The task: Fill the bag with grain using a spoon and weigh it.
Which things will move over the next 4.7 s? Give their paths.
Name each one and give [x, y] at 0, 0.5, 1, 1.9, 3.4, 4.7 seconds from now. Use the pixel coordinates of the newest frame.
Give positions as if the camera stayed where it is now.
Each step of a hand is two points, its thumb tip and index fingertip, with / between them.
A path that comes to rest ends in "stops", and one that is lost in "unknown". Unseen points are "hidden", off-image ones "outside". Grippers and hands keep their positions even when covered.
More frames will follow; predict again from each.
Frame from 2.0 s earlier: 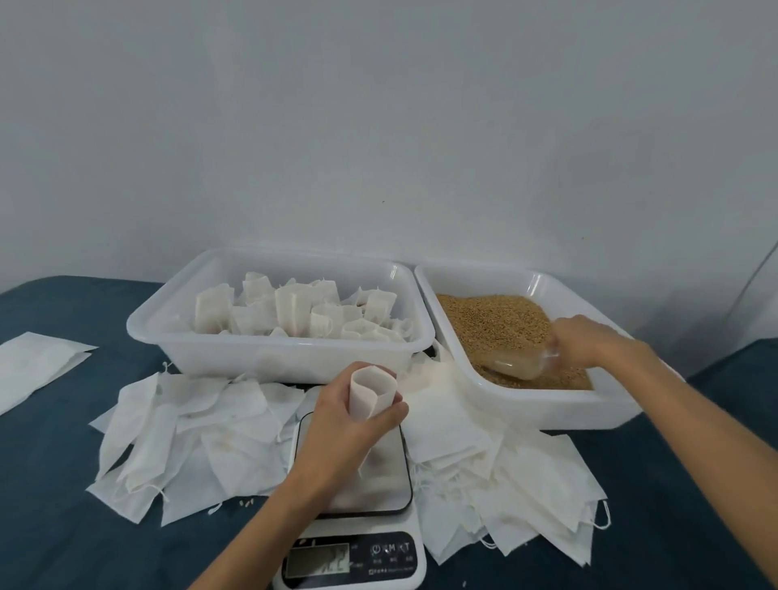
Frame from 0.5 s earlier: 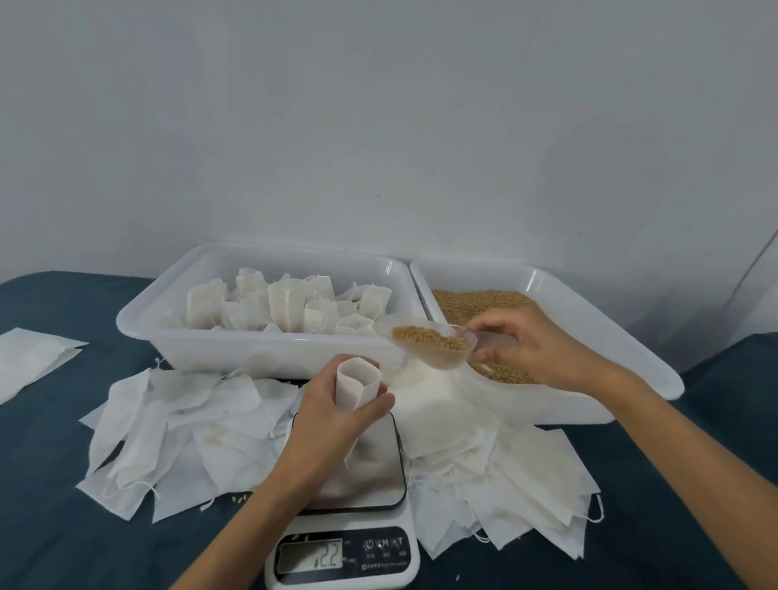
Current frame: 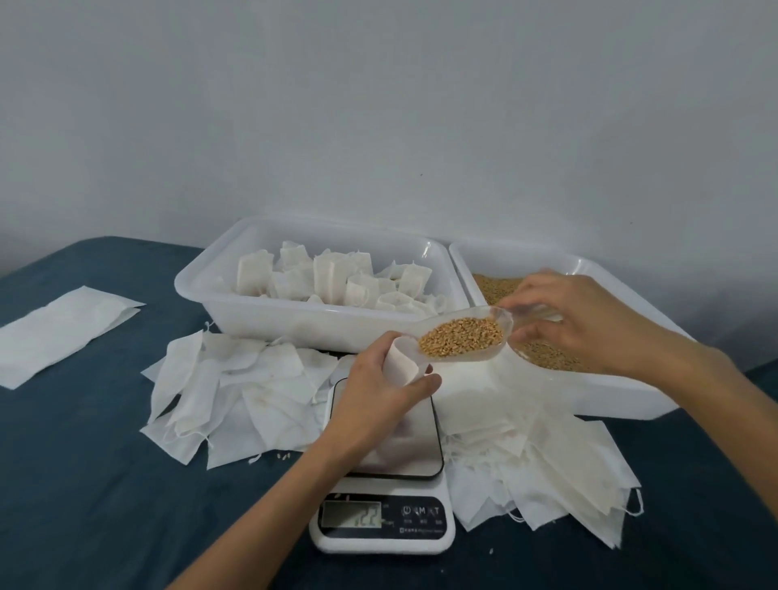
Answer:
right hand: [510, 332]/[490, 308] [510, 313]/[485, 291] stops

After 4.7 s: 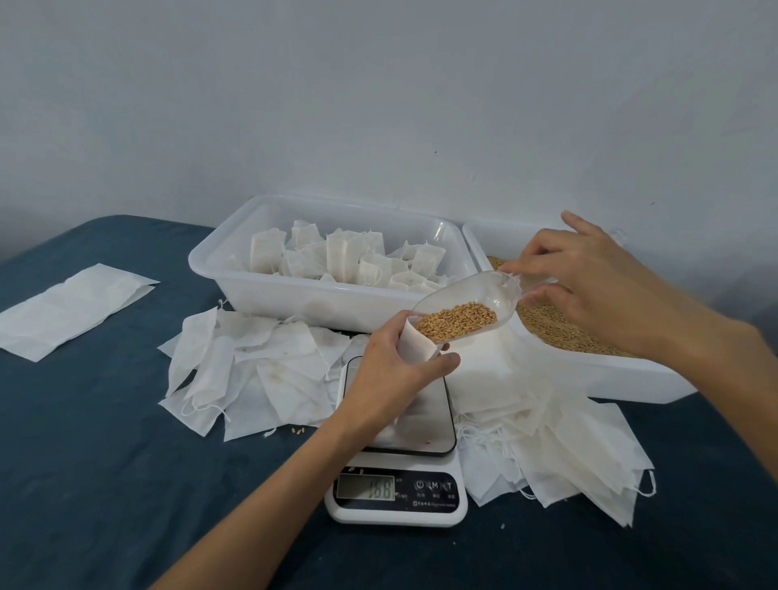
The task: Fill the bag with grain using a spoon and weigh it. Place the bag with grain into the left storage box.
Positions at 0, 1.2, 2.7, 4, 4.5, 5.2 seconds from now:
clear plastic scoop: [470, 309] [470, 308] [505, 288] [559, 325] stops
white drawstring filter bag: [415, 350] [414, 351] [414, 349] [374, 323] hidden hidden
left hand: [456, 356]/[440, 327] [453, 356]/[437, 324] [449, 354]/[437, 322] [367, 280]/[390, 286] [285, 245]/[302, 250] [484, 401]/[482, 390]
right hand: [528, 292]/[502, 265] [529, 290]/[501, 264] [539, 312]/[534, 299] [463, 316]/[460, 326] [471, 321]/[467, 332] [530, 292]/[507, 302]

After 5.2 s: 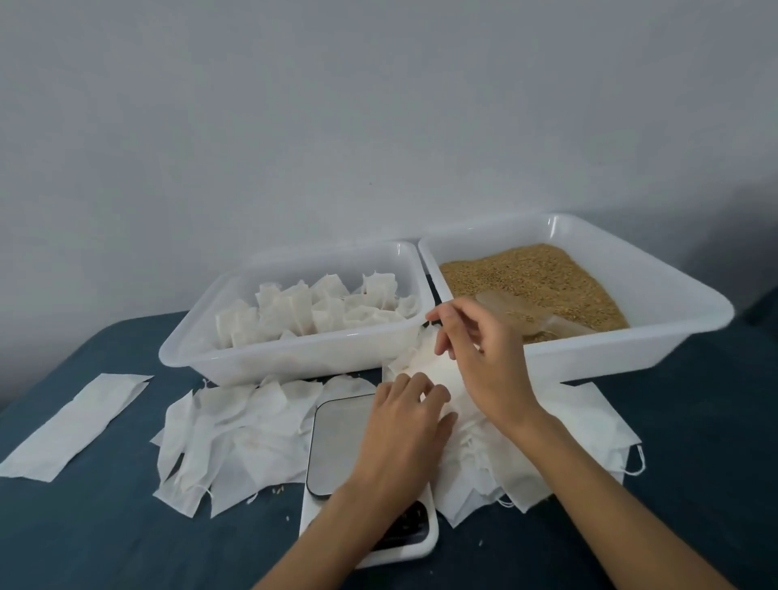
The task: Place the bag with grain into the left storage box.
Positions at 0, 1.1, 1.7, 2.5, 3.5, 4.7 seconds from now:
white drawstring filter bag: [435, 380] [337, 358] [395, 373] [381, 361] [390, 364] [382, 350]
left hand: [451, 417]/[445, 406] [334, 373]/[326, 396] [401, 376]/[400, 381] [380, 363]/[381, 377] [378, 364]/[381, 362] [363, 360]/[369, 348]
right hand: [446, 305]/[430, 320] [404, 344]/[400, 352] [382, 364]/[389, 357] [382, 378]/[378, 350] [405, 365]/[386, 364] [407, 343]/[412, 360]

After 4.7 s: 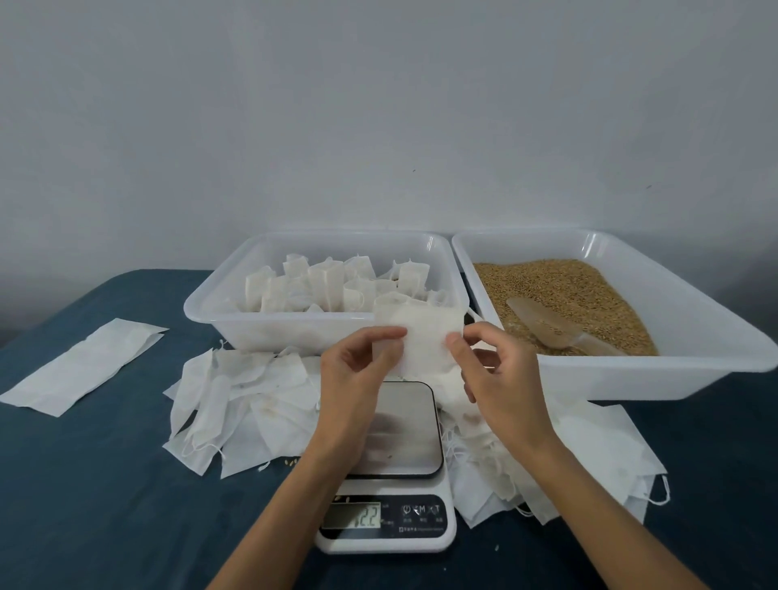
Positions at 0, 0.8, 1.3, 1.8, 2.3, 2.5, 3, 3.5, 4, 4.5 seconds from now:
white drawstring filter bag: [421, 337] [414, 346] [442, 362] [426, 347] [414, 341] [416, 343] [417, 348] [425, 353] [440, 388] [419, 379]
left hand: [398, 345]/[407, 333] [392, 353]/[408, 336] [413, 369]/[435, 366] [409, 361]/[430, 353] [398, 352]/[405, 330] [390, 350]/[401, 330] [377, 349]/[388, 332] [442, 373]/[425, 312] [463, 395]/[463, 360] [438, 392]/[434, 343]
right hand: [448, 335]/[452, 352] [438, 352]/[440, 350] [454, 335]/[460, 340] [446, 337]/[444, 342] [433, 349]/[437, 353] [445, 335]/[449, 357] [435, 346]/[466, 384] [439, 331]/[472, 365] [405, 338]/[449, 377] [380, 297]/[408, 364]

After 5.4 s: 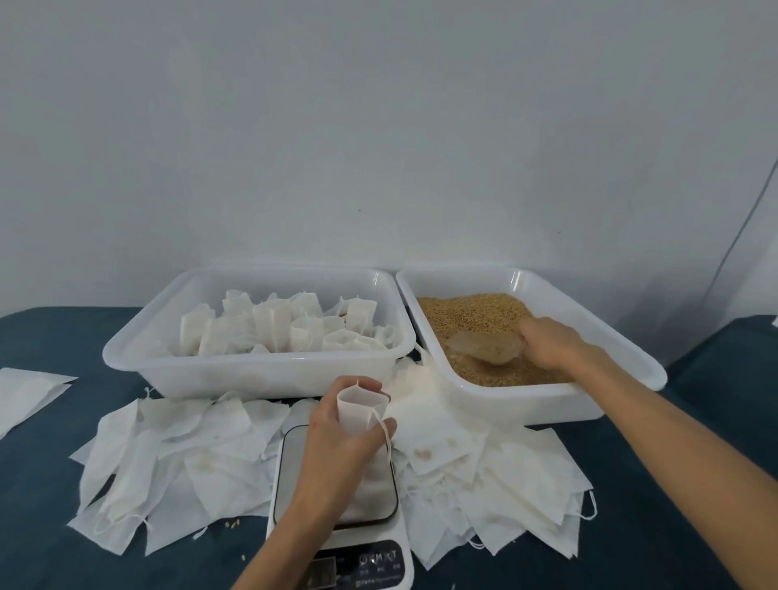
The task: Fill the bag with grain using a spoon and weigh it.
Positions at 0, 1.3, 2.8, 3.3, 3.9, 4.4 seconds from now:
clear plastic scoop: [489, 347] [472, 312] [410, 366] [409, 368] [395, 365] [392, 365]
left hand: [391, 424]/[379, 393] [388, 423]/[376, 389] [407, 426]/[385, 384] [409, 426]/[384, 387] [391, 418]/[367, 381] [388, 418]/[366, 384]
right hand: [530, 345]/[527, 340] [494, 330]/[497, 326] [452, 349]/[428, 327] [458, 354]/[430, 331] [447, 349]/[421, 327] [448, 343]/[420, 326]

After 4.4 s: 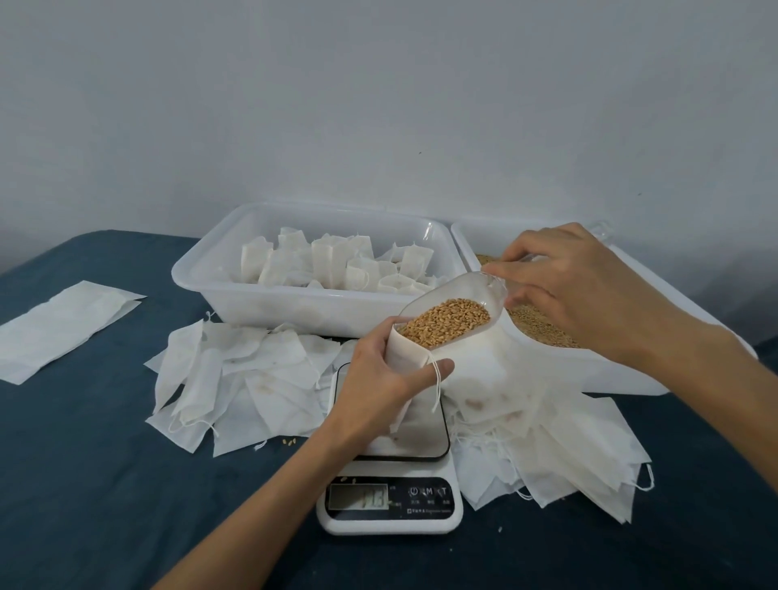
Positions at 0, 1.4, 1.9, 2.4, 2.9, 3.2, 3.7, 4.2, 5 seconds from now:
clear plastic scoop: [456, 311] [455, 312] [454, 311] [454, 311] [453, 311] [453, 312] [452, 312] [533, 286] [521, 318]
white drawstring filter bag: [408, 360] [406, 358] [405, 357] [405, 357] [404, 358] [404, 357] [405, 359] [404, 362] [397, 341]
left hand: [449, 363]/[425, 328] [449, 360]/[421, 326] [446, 360]/[422, 326] [448, 357]/[424, 324] [450, 356]/[426, 318] [448, 355]/[425, 319] [443, 356]/[427, 330] [441, 353]/[424, 315] [398, 302]/[416, 320]
right hand: [519, 295]/[491, 273] [515, 299]/[492, 275] [516, 298]/[492, 276] [514, 299]/[491, 277] [513, 300]/[487, 279] [509, 299]/[484, 278] [501, 318]/[490, 295] [563, 317]/[576, 310] [530, 276]/[538, 290]

